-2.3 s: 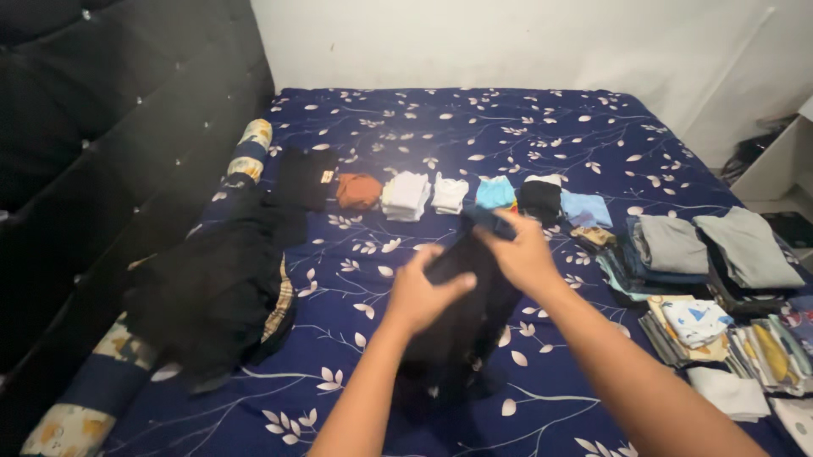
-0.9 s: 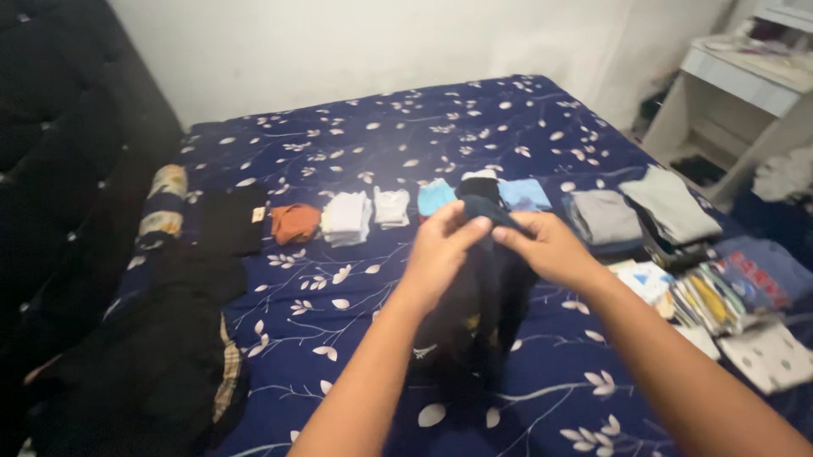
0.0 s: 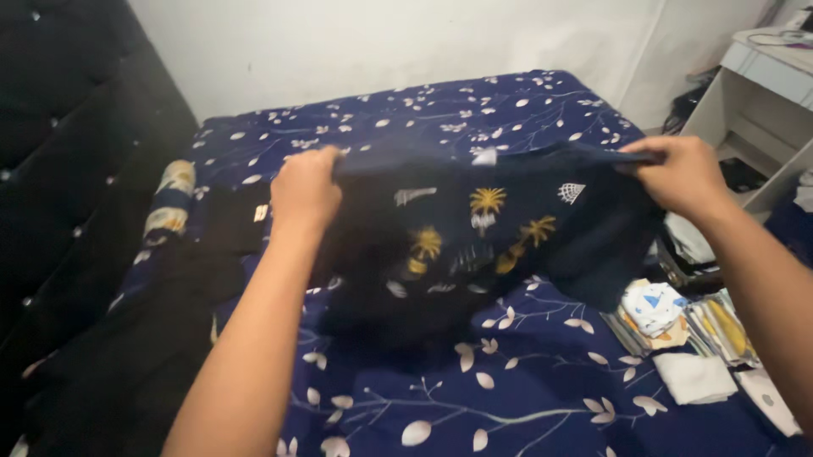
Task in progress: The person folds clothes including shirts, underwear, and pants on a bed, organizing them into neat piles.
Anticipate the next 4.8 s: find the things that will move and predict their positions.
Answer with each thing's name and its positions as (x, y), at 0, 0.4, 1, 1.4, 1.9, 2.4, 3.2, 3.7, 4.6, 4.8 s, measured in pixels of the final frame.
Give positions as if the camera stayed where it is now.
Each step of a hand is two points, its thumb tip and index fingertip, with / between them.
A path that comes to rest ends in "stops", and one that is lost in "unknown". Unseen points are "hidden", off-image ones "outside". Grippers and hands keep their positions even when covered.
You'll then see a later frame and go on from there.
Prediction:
navy T-shirt with palm tree print: (464, 248) (471, 226) (387, 296) (403, 310) (407, 302) (407, 316) (378, 240) (405, 327) (388, 300) (380, 283)
left hand: (330, 171)/(344, 138) (326, 129)/(345, 109) (262, 345)/(251, 331) (336, 408)/(298, 415) (330, 427)/(314, 422) (249, 396)/(240, 380) (195, 317)/(188, 308) outside/(282, 447) (274, 274)/(260, 283) (270, 261)/(257, 266)
right hand: (631, 163)/(623, 148) (606, 239)/(574, 218) (354, 402)/(337, 386) (525, 329)/(545, 322) (536, 311)/(541, 312) (592, 277)/(584, 291) (577, 216)/(566, 223) (541, 353)/(556, 363) (476, 229)/(486, 238) (470, 218)/(478, 224)

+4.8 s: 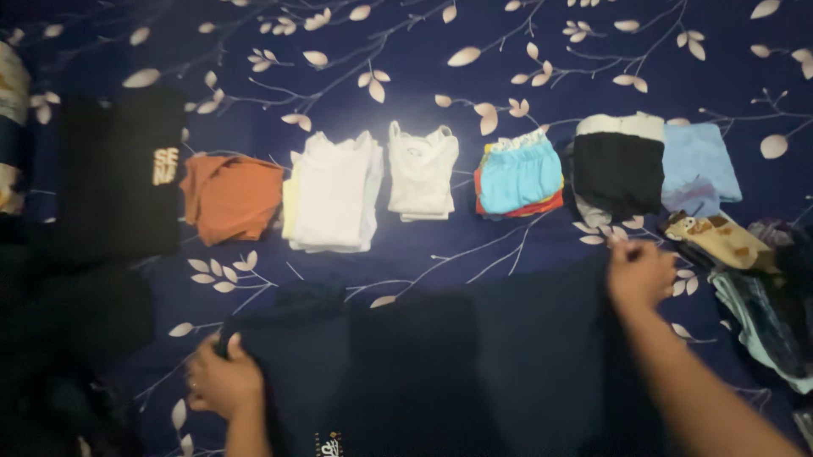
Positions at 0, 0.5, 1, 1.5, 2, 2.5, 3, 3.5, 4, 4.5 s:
navy T-shirt with palm tree print: (445, 387) (452, 410) outside outside (478, 420) (479, 418) outside outside (497, 453) outside
left hand: (236, 329)/(213, 336) (312, 423)/(293, 382) outside outside outside outside outside outside outside outside
right hand: (609, 240)/(620, 250) (598, 350)/(617, 310) outside outside (706, 404)/(711, 383) (713, 422)/(720, 382) outside/(704, 451) outside/(701, 422) outside/(346, 443) outside/(323, 446)

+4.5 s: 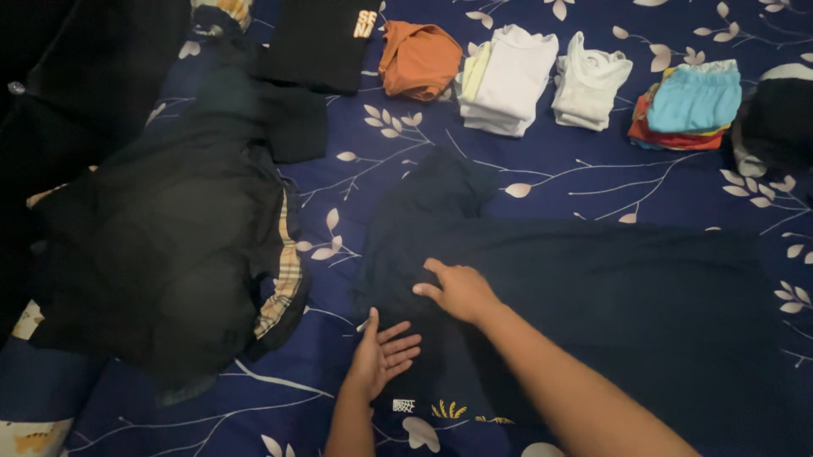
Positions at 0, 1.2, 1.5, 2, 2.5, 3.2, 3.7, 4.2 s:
navy T-shirt with palm tree print: (565, 328) (572, 336) (579, 338) (572, 338) (554, 331) (533, 304) (542, 340) (553, 361)
left hand: (372, 311)/(409, 326) (386, 337)/(381, 334) (395, 345)/(378, 328) (393, 394)/(396, 376) (397, 389)/(402, 354) (403, 195)/(373, 186) (367, 239)/(357, 213) (381, 329)/(360, 308)
right hand: (417, 294)/(428, 268) (453, 390)/(459, 379) (473, 353)/(485, 338) (446, 393)/(442, 375) (420, 396)/(413, 359) (693, 260)/(699, 224) (762, 336)/(747, 321) (545, 345)/(550, 325)

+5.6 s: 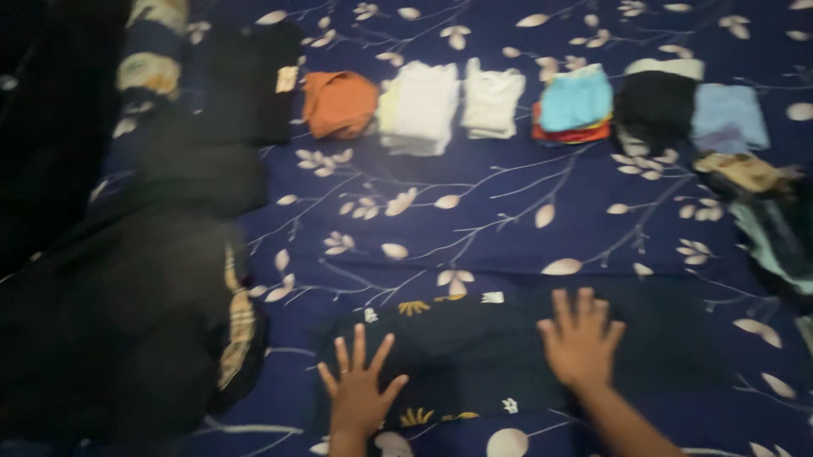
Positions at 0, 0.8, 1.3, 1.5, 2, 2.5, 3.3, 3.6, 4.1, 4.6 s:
navy T-shirt with palm tree print: (514, 353) (514, 347) (533, 341) (519, 342) (479, 353) (412, 359) (424, 349) (432, 328) (445, 344) (450, 450)
left hand: (405, 377)/(390, 336) (472, 305)/(469, 290) (495, 318)/(489, 290) (509, 341)/(504, 302) (422, 319)/(438, 310) (350, 376)/(339, 350) (366, 298)/(391, 309) (384, 335)/(396, 327) (443, 405)/(429, 363) outside/(382, 393)
right hand: (544, 323)/(564, 290) (680, 286)/(696, 294) (650, 303)/(670, 285) (666, 326)/(715, 315) (567, 331)/(596, 302) (391, 387)/(388, 355) (443, 426)/(428, 423) (465, 426)/(456, 422) (488, 377)/(506, 355) (525, 398)/(496, 367)

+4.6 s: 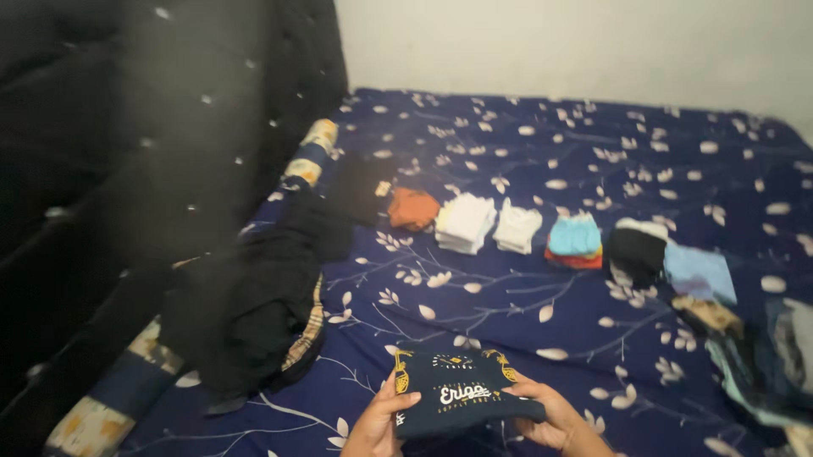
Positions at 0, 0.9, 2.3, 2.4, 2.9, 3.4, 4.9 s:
navy T-shirt with palm tree print: (457, 381) (348, 319) (356, 174) (355, 190) stops
black long-sleeve top with plaid trim: (244, 317) (244, 317) (244, 317) (244, 317) (244, 317) (244, 317) (250, 290)
left hand: (420, 399)/(421, 358) (265, 330)/(294, 284) (317, 193)/(313, 186) (320, 217)/(316, 210) (328, 263)/(325, 245) (309, 325)/(321, 304) (111, 207)/(161, 203)
right hand: (510, 391)/(494, 374) (377, 331)/(376, 297) (360, 184)/(372, 170) (358, 201)/(369, 190) (321, 252)/(325, 244) (291, 323)/(292, 320) (200, 330)/(235, 255)

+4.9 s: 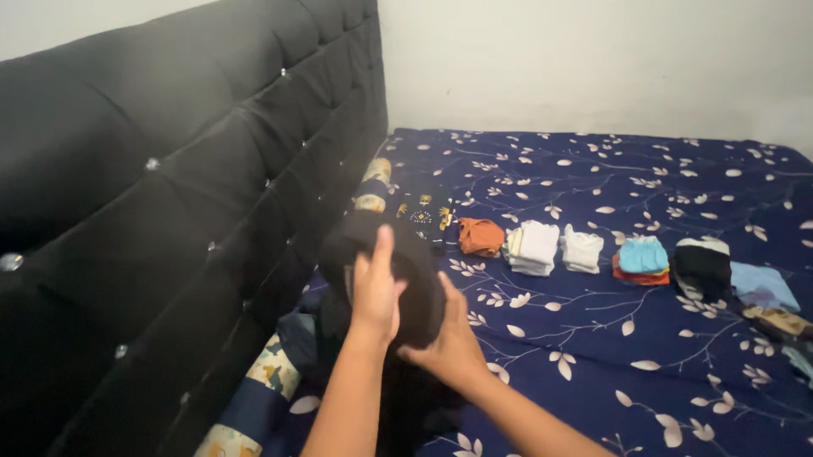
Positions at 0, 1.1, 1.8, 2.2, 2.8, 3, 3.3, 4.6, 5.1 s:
black long-sleeve top with plaid trim: (387, 311) (513, 372) (771, 405) (718, 420) (647, 446) (648, 450) (639, 399) (614, 420) (624, 424)
left hand: (381, 234)/(390, 231) (495, 267)/(480, 260) (784, 289)/(747, 263) (641, 338)/(639, 326) (587, 384)/(561, 387) (583, 377)/(566, 392) (571, 322)/(563, 338) (562, 449)/(546, 428) (588, 412)/(571, 395)
right hand: (411, 341)/(444, 273) (646, 394)/(656, 375) outside outside (736, 382)/(761, 394) (739, 378)/(741, 393) (780, 340)/(787, 343) outside/(774, 444) (615, 341)/(595, 326)

